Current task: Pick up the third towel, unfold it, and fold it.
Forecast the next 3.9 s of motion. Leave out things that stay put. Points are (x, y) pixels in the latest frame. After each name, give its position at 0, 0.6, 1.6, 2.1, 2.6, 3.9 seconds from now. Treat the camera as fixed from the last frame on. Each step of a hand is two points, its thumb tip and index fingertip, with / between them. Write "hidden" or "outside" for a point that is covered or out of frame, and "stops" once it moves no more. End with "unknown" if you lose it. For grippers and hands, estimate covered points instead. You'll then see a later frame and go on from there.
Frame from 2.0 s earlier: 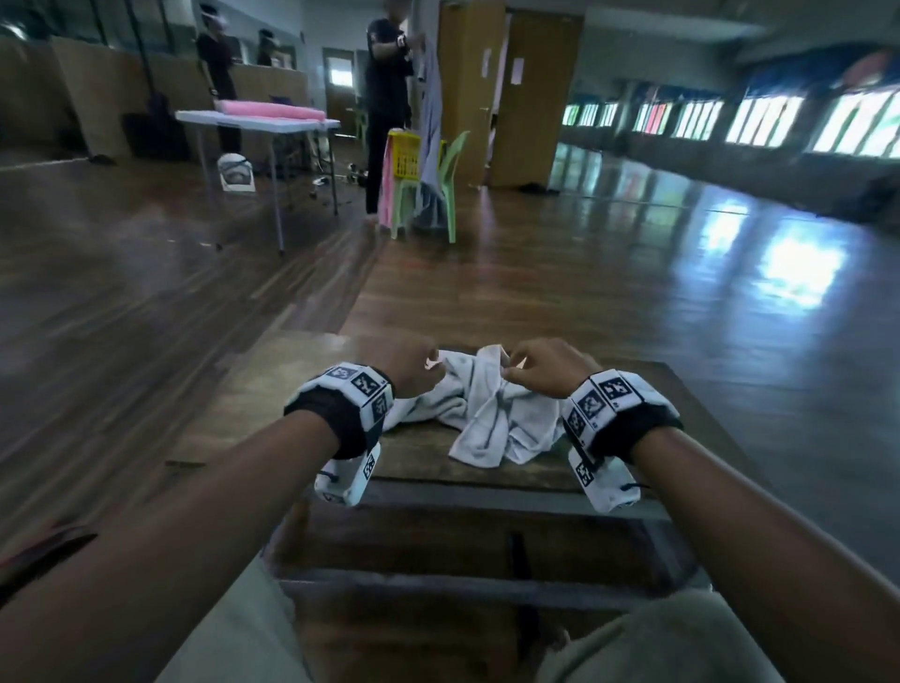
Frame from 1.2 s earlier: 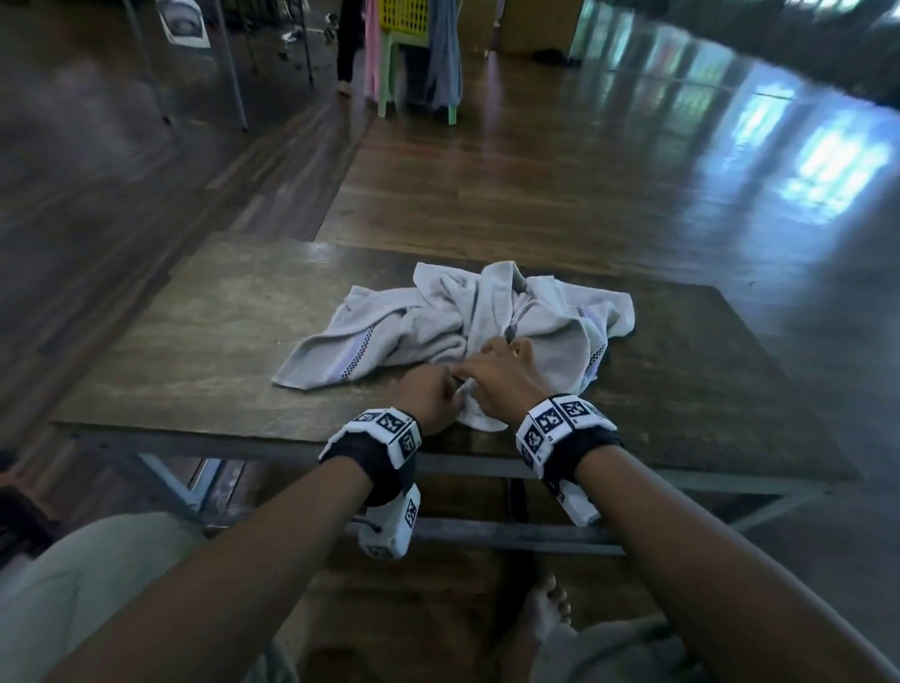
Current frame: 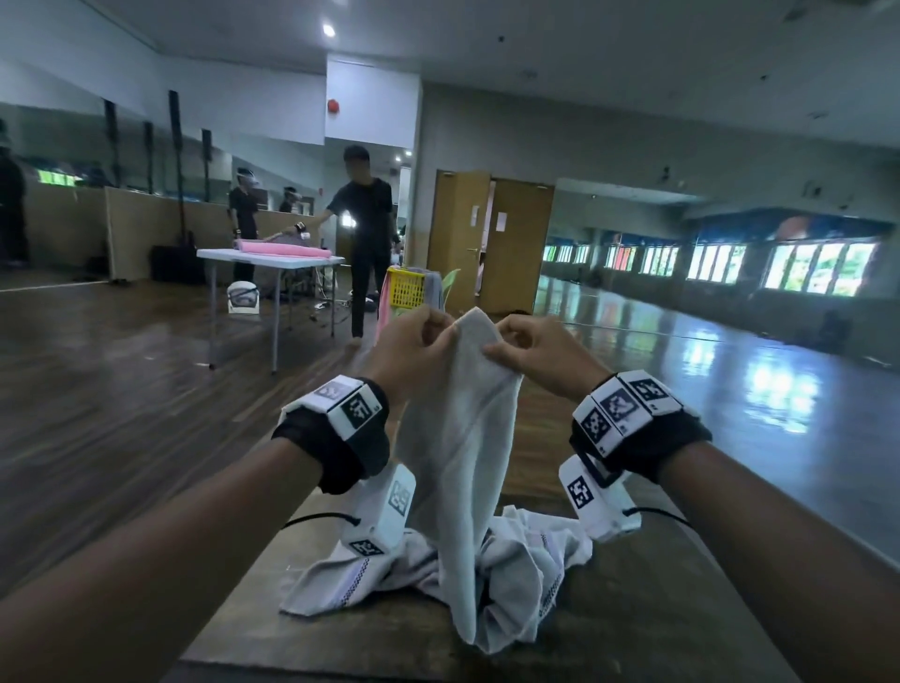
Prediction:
light grey towel with checkered and lilac stripe: (461, 465) (488, 484) (470, 385) (463, 459) (419, 578) (421, 569)
left hand: (458, 326)/(457, 332) (449, 429)/(436, 437) outside/(335, 2) (353, 218)/(347, 224) (332, 378)/(334, 381) (328, 581)/(328, 591)
right hand: (475, 344)/(480, 351) (573, 336)/(572, 343) (738, 51)/(733, 43) (603, 263)/(603, 260) (538, 405)/(539, 405) (519, 594)/(517, 591)

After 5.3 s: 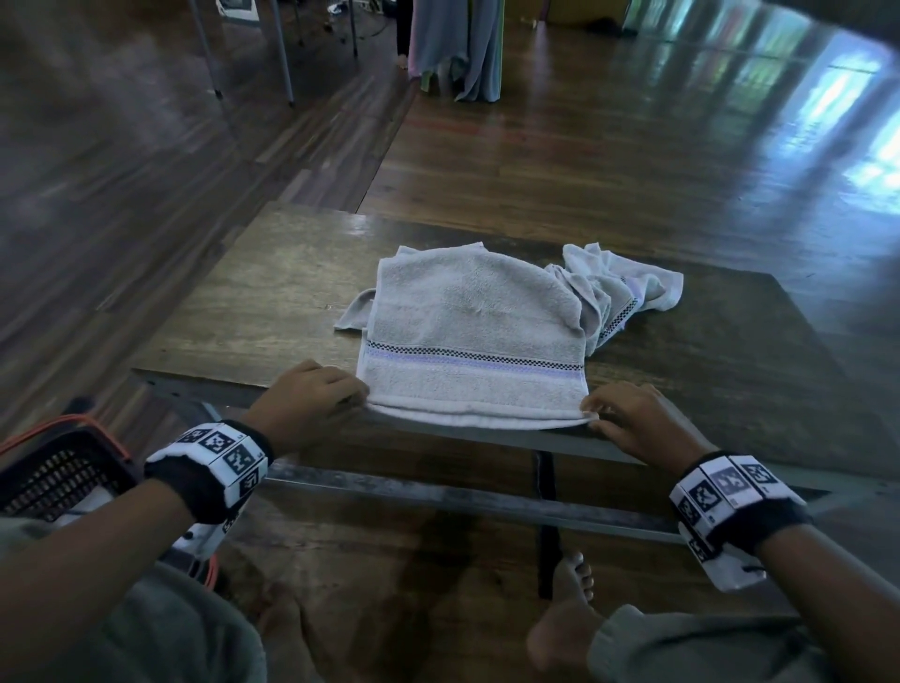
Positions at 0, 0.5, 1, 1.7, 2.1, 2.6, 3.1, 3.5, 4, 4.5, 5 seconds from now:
light grey towel with checkered and lilac stripe: (475, 331) (475, 330) (480, 305) (503, 296) (512, 320) (488, 428) (473, 363) (470, 390) (480, 361) (483, 375) (482, 363)
left hand: (360, 407)/(360, 406) (366, 392)/(368, 391) (355, 319)/(356, 308) (255, 16)/(263, 21) (211, 75)/(227, 112) (311, 241)/(304, 256) (351, 269)/(356, 263) (352, 397)/(350, 392) (371, 344)/(369, 349) (364, 377)/(362, 373) (370, 383)/(371, 381)
right hand: (592, 430)/(585, 416) (596, 423)/(592, 417) (617, 347)/(610, 337) (796, 117)/(783, 97) (848, 175)/(822, 180) (710, 282)/(702, 286) (621, 292)/(610, 283) (587, 435)/(581, 427) (582, 378)/(575, 371) (613, 393)/(612, 387) (600, 414)/(591, 402)

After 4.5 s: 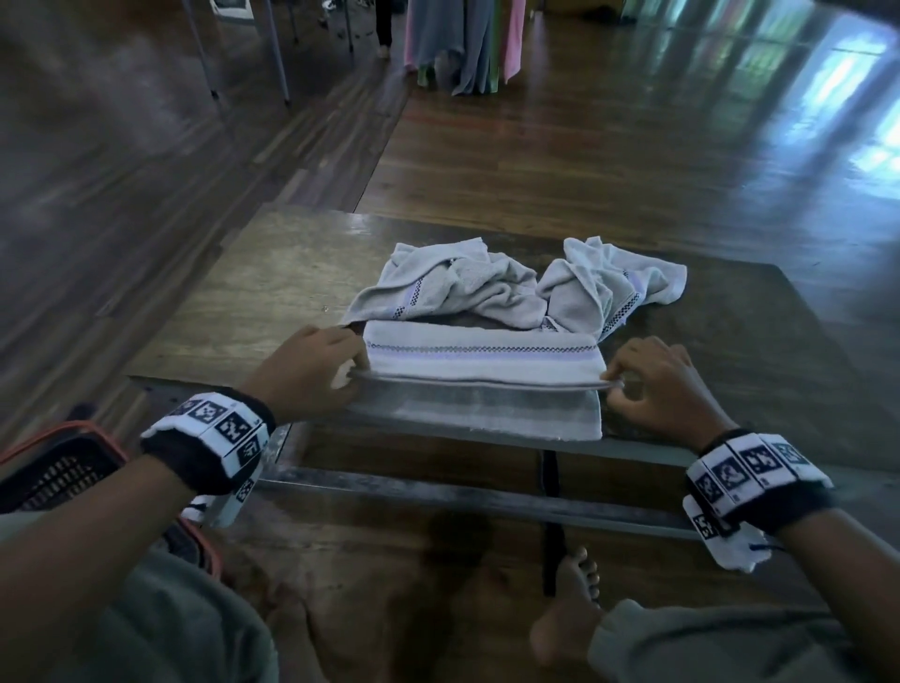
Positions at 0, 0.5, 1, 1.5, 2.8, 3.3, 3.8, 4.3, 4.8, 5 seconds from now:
light grey towel with checkered and lilac stripe: (481, 376) (480, 363) (479, 365) (472, 373) (471, 405) (474, 405) (479, 402) (476, 393) stops
left hand: (360, 380)/(358, 376) (367, 385)/(368, 383) (365, 384)/(359, 390) (343, 410)/(349, 401) (399, 337)/(404, 334) (418, 345)/(421, 346) (433, 348)/(442, 338) (474, 381)/(465, 344) stops
right hand: (613, 391)/(613, 385) (602, 413)/(592, 400) (603, 425)/(593, 405) (593, 449)/(586, 426) (577, 360)/(583, 358) (555, 363)/(558, 362) (577, 355)/(581, 350) (609, 383)/(617, 380) (593, 370)/(600, 383) (609, 354)/(608, 362)

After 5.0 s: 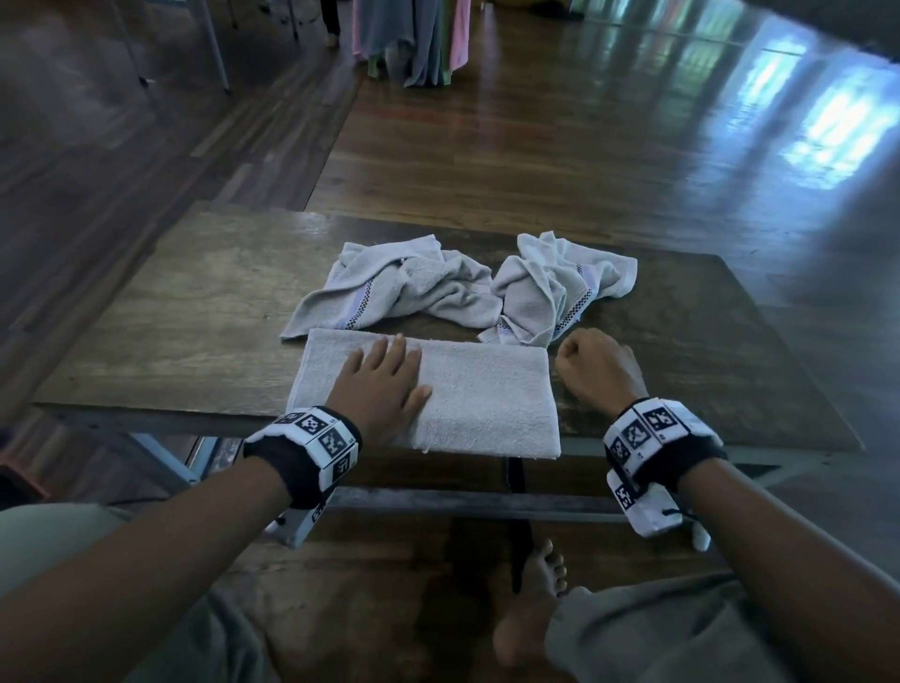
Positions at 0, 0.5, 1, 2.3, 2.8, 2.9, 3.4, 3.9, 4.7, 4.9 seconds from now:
light grey towel with checkered and lilac stripe: (430, 393) (406, 393) (374, 384) (457, 362) (422, 380) (413, 382) (403, 395) (407, 403) (439, 391) (438, 395)
left hand: (429, 385)/(417, 344) (359, 374)/(357, 335) (476, 447)/(471, 425) (499, 399)/(503, 378) (369, 381)/(363, 369) (345, 390)/(343, 382) (332, 397)/(322, 409) (341, 403)/(326, 418) (385, 320)/(378, 326) (390, 330)/(386, 332)
right hand: (564, 352)/(564, 360) (454, 393)/(471, 350) (499, 356)/(496, 347) (555, 302)/(546, 295) (428, 294)/(424, 291) (397, 303)/(399, 302) (370, 325)/(380, 325) (380, 344)/(398, 332) (482, 329)/(485, 328) (478, 338)/(482, 335)

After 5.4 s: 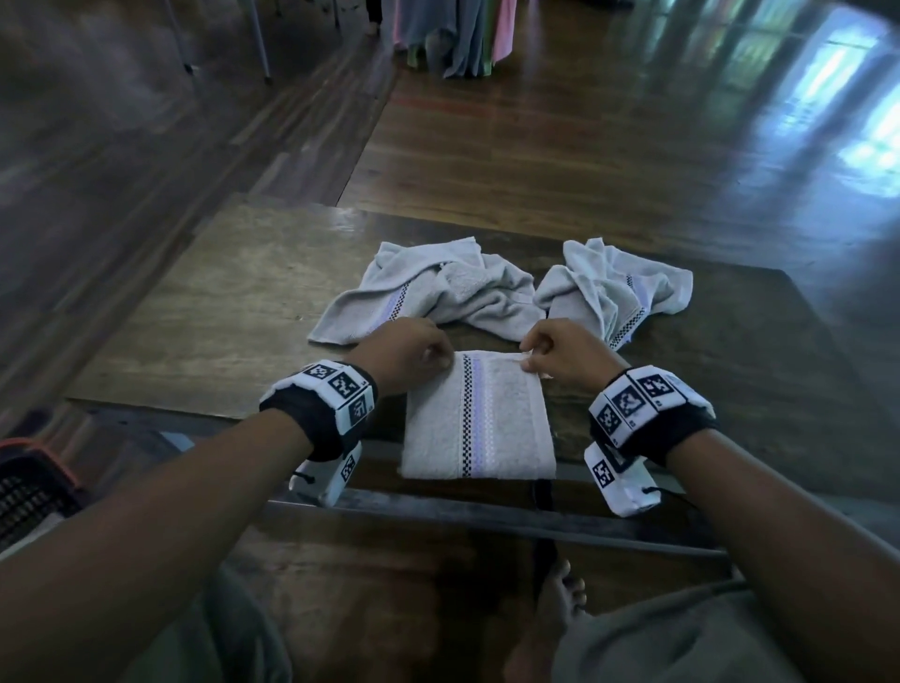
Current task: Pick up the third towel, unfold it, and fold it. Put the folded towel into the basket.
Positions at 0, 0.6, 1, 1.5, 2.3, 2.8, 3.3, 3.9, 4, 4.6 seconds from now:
light grey towel with checkered and lilac stripe: (478, 415) (479, 410) (480, 407) (481, 409) (478, 412) (478, 412) (483, 401) (489, 224) (457, 224) outside
left hand: (448, 358)/(451, 356) (440, 346)/(441, 348) (430, 339)/(436, 341) (470, 399)/(457, 355) (414, 371)/(408, 380) (430, 394)/(410, 417) (438, 373)/(434, 376) (376, 160)/(376, 159) (307, 134)/(311, 125) outside
right hand: (521, 362)/(524, 352) (524, 359)/(526, 359) (521, 356)/(514, 358) (496, 398)/(511, 361) (539, 386)/(547, 364) (523, 399)/(548, 423) (520, 386)/(524, 385) (601, 191)/(599, 218) (596, 189)/(607, 227) (13, 310)/outside

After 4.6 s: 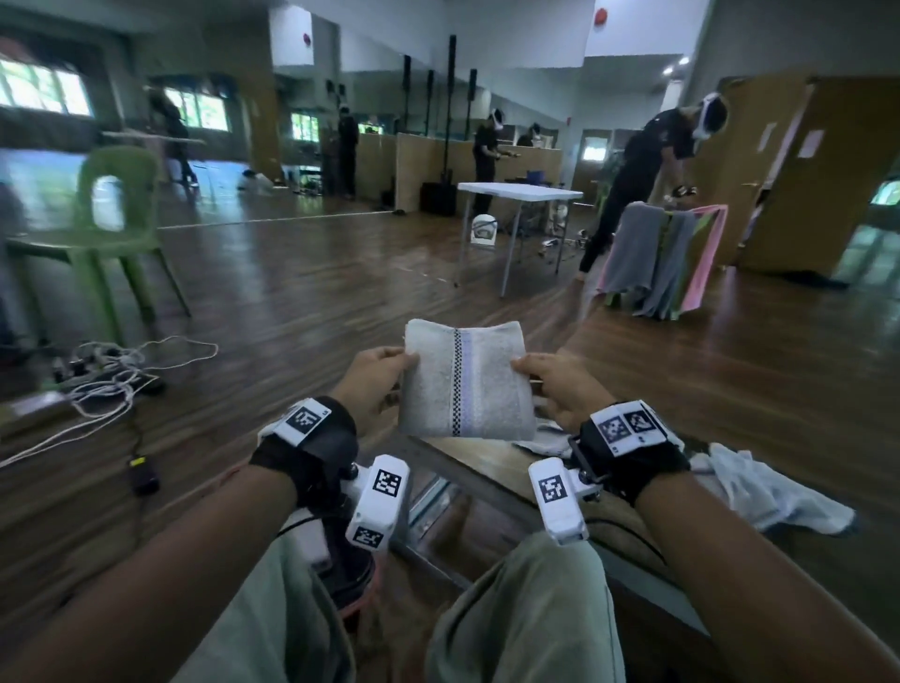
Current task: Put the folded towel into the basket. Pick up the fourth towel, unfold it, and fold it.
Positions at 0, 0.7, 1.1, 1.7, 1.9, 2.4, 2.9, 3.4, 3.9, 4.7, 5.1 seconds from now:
light grey towel with checkered and lilac stripe: (465, 380) (287, 410) (284, 484) (291, 532) (290, 528) (290, 532) (290, 540) (292, 534) (292, 534) hidden hidden
left hand: (420, 354)/(420, 353) (234, 398)/(232, 389) (240, 480)/(244, 477) (257, 533)/(258, 533) (259, 528)/(258, 529) (259, 526)/(244, 525) (277, 533)/(262, 521) (282, 542)/(269, 538) (287, 436)/(274, 441) (498, 366)/(477, 366) (578, 423)/(563, 417)
right hand: (514, 364)/(507, 363) (325, 382)/(320, 384) (314, 457)/(309, 459) (313, 511)/(314, 518) (314, 508)/(312, 513) (310, 504)/(317, 494) (298, 530)/(306, 508) (300, 537)/(309, 520) (328, 442)/(343, 443) (556, 376)/(567, 377) (636, 445)/(641, 450)

